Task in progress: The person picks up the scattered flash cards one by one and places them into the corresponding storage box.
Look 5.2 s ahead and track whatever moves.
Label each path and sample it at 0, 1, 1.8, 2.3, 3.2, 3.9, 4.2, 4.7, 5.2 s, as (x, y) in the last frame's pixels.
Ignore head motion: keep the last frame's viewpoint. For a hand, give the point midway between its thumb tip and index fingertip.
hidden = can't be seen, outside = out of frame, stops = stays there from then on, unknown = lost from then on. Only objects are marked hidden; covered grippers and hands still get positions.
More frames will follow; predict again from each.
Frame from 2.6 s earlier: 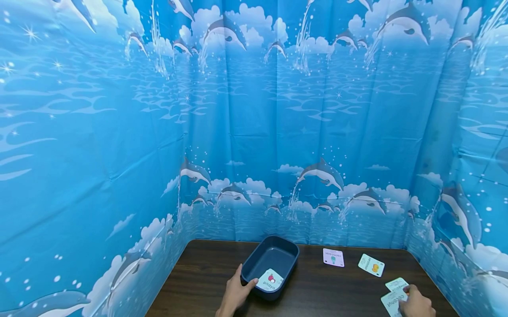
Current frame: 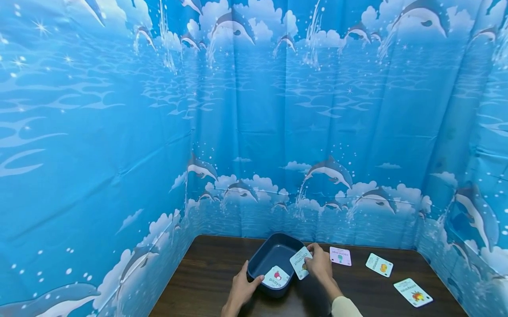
pale green flash card with brown coconut picture: (302, 262) (279, 267) (272, 271) (269, 272) (270, 274) (276, 279) stops
right hand: (301, 254) (278, 256) (270, 261) (267, 264) (266, 267) (279, 259) (296, 255) (322, 253) (338, 255)

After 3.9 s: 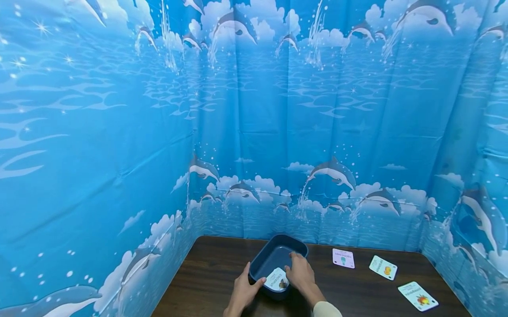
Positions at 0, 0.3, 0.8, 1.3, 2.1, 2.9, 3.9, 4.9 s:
right hand: (281, 261) (299, 257) (325, 255) (341, 257) (341, 255) (340, 261) (340, 264) (343, 257)

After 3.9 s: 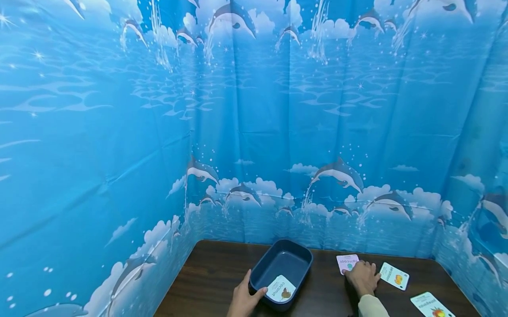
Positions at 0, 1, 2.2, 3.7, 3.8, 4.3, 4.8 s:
pink flash card: (348, 263) (347, 266) (332, 258) (305, 259) (303, 259) (296, 264) (290, 269)
right hand: (347, 271) (349, 264) (334, 256) (306, 255) (304, 256) (298, 259) (291, 263)

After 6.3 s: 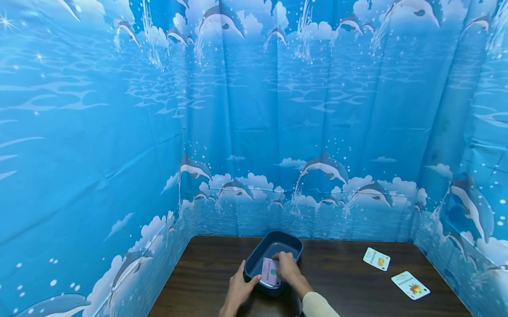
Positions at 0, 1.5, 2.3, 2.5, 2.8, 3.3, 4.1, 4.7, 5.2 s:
right hand: (268, 263) (282, 251) (309, 250) (316, 249) (327, 251) (347, 253) (370, 259) stops

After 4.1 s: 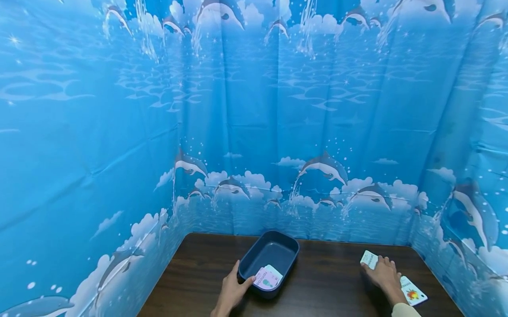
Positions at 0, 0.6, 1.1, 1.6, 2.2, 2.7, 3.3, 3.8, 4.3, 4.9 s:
pale green flash card with orange fruit picture: (373, 262) (373, 262) (372, 260) (370, 260) (367, 261) (368, 263) (362, 264) (357, 264) (354, 266) (349, 264)
right hand: (367, 263) (370, 259) (368, 259) (366, 264) (367, 265) (369, 265) (364, 263) (359, 261) (356, 261) (350, 259)

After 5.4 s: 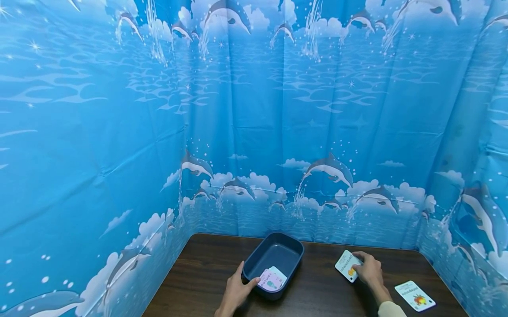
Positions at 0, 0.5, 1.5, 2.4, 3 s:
pale green flash card with orange fruit picture: (348, 266) (344, 263) (330, 259) (316, 254) (316, 251)
right hand: (349, 260) (342, 257) (328, 252) (315, 247) (315, 244)

